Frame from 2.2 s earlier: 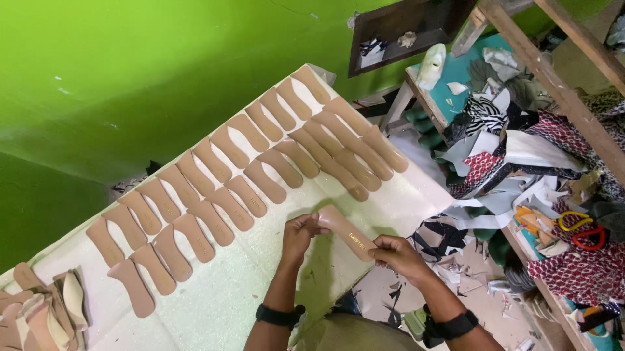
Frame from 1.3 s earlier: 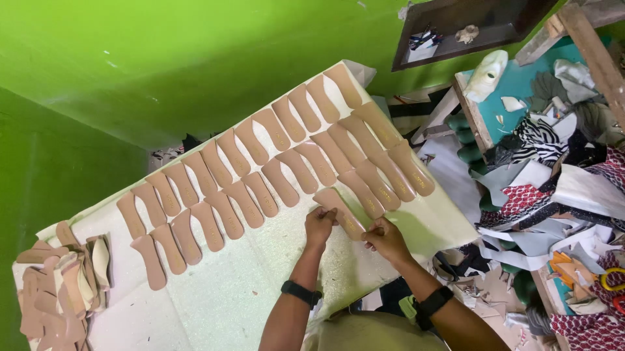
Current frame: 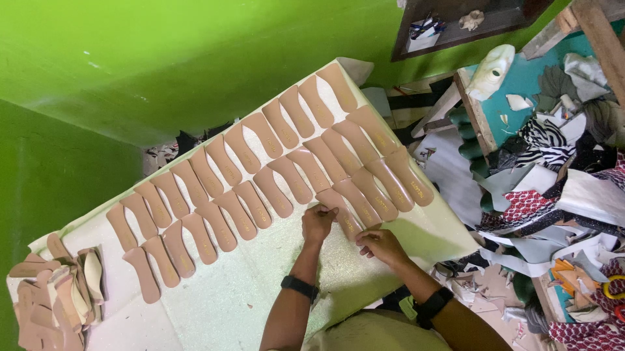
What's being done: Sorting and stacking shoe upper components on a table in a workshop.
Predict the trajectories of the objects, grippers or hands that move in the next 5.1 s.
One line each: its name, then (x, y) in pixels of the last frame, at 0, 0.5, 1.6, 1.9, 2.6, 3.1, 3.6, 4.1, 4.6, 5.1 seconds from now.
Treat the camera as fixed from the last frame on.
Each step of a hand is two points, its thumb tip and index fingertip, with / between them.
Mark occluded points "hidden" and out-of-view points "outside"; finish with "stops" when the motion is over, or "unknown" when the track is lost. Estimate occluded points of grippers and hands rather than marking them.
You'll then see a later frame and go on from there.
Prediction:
tan insole with gold logo: hidden hidden hidden hidden hidden hidden (32, 311) (32, 311) (31, 290) outside
left hand: (337, 210)/(331, 214) (338, 209)/(334, 216) (319, 230)/(320, 229) (262, 270)/(265, 266) outside outside outside (48, 335)/(51, 331) (59, 295)/(46, 291) (33, 349)/(39, 340)
right hand: (361, 239)/(357, 240) (361, 242)/(357, 242) (366, 255)/(363, 249) (359, 269)/(353, 262) (316, 327)/(311, 320) outside outside (83, 306)/(84, 302) (81, 296)/(82, 293) (47, 325)/(53, 319)

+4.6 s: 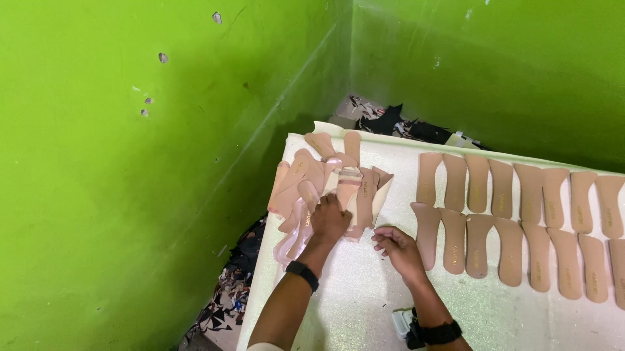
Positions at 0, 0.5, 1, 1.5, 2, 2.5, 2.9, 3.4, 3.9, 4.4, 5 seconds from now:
tan insole with gold logo: (345, 194) (315, 240) (314, 299) (309, 329) (306, 319) (312, 331) (313, 317) (318, 323) (336, 342) outside outside
left hand: (347, 213)/(333, 198) (320, 248)/(322, 242) (317, 310)/(321, 299) (310, 316)/(304, 301) (299, 302)/(295, 298) (315, 321)/(313, 310) (290, 296)/(292, 290) (305, 287)/(302, 271) (334, 300)/(338, 292) (397, 326)/(403, 329) outside
right hand: (381, 238)/(375, 232) (360, 245)/(356, 240) (333, 273)/(333, 266) (336, 297)/(331, 296) (343, 294)/(355, 270) (333, 309)/(331, 304) (344, 317)/(345, 317) (339, 341)/(342, 337) outside/(350, 350) outside outside

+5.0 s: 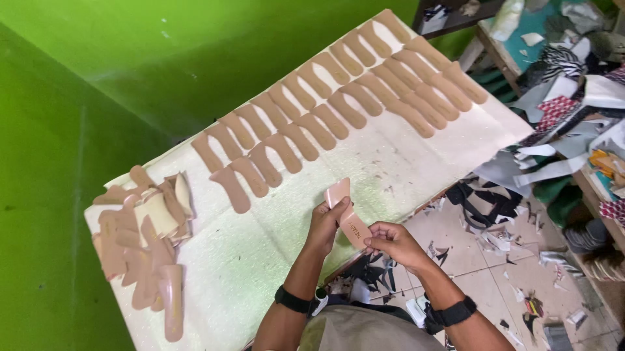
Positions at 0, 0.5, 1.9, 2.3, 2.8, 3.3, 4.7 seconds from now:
tan insole with gold logo: (350, 218) (415, 172) (393, 114) (391, 112) (392, 118) stops
left hand: (345, 200)/(349, 202) (392, 151)/(398, 167) (380, 120)/(371, 121) (379, 120)/(370, 120) (381, 124)/(373, 125) (382, 119)/(375, 122) (384, 119)/(375, 125)
right hand: (366, 241)/(364, 239) (433, 197)/(427, 197) (411, 132)/(406, 134) (412, 130)/(406, 131) (412, 137)/(407, 137) (413, 138)/(407, 136) (418, 133)/(414, 132)

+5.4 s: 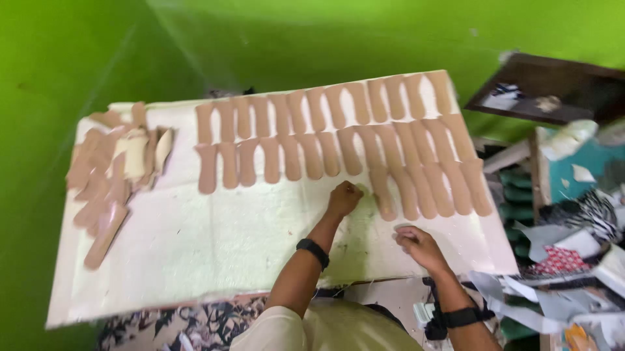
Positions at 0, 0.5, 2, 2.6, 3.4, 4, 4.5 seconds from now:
tan insole with gold logo: (105, 236) (105, 236) (129, 227) (176, 225) (275, 249) (312, 246) (345, 220)
tan insole with gold logo: hidden hidden hidden (171, 237) (162, 248) (146, 244) (146, 244)
left hand: (361, 192)/(354, 191) (277, 250)/(277, 250) (125, 240)/(116, 233) (161, 237)/(161, 233) (157, 250)/(157, 250) (272, 231)/(274, 224) (340, 205)/(339, 206)
right hand: (400, 239)/(397, 233) (377, 248)/(372, 242) (219, 235)/(222, 230) (202, 244)/(203, 236) (274, 253)/(279, 250) (314, 247)/(313, 239) (352, 232)/(353, 233)

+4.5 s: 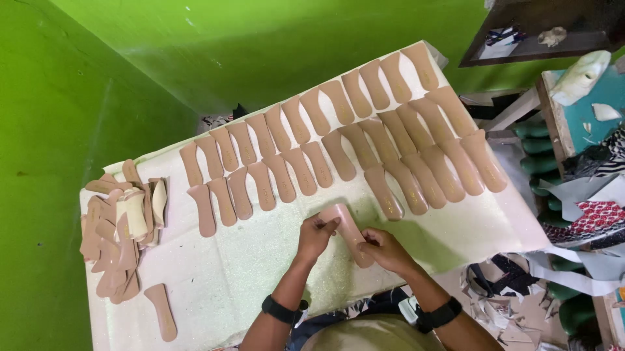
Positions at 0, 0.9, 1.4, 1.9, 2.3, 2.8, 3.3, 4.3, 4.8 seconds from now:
tan insole with gold logo: (349, 234) (356, 198) (360, 195) (365, 194) stops
tan insole with gold logo: (161, 311) (161, 311) (161, 311) (161, 311) (161, 311) (161, 311) (161, 311) (180, 296) (199, 282)
left hand: (338, 220)/(338, 221) (345, 189)/(344, 192) (350, 184)/(346, 190) (355, 184)/(347, 190) (356, 184)/(348, 188) (348, 183)/(346, 189) (347, 190)/(343, 194) (170, 294)/(154, 296) (184, 275)/(182, 275)
right hand: (359, 246)/(361, 245) (371, 229)/(375, 221) (371, 233)/(367, 230) (373, 227)/(369, 226) (376, 227)/(372, 225) (378, 226)/(373, 225) (379, 231)/(375, 228) (257, 252)/(256, 250) (203, 294)/(205, 283)

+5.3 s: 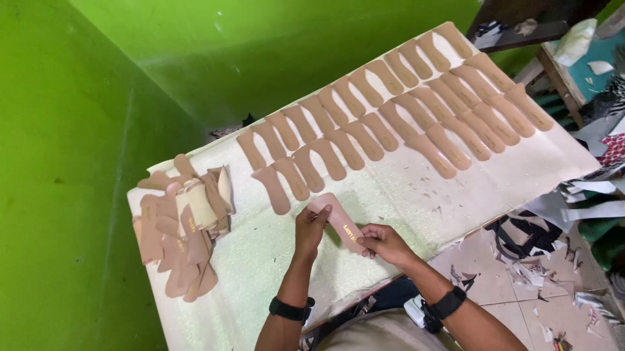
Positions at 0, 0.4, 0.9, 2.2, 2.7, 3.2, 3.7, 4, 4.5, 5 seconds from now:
tan insole with gold logo: (340, 222) (402, 187) (427, 155) (424, 144) stops
left hand: (329, 208)/(330, 207) (369, 179)/(371, 185) (387, 160)/(386, 168) (391, 163)/(387, 169) (393, 162)/(389, 170) (393, 164)/(388, 171) (394, 162)/(387, 168) stops
right hand: (359, 241)/(357, 240) (412, 218)/(409, 211) (420, 200)/(418, 201) (420, 194)/(417, 192) stops

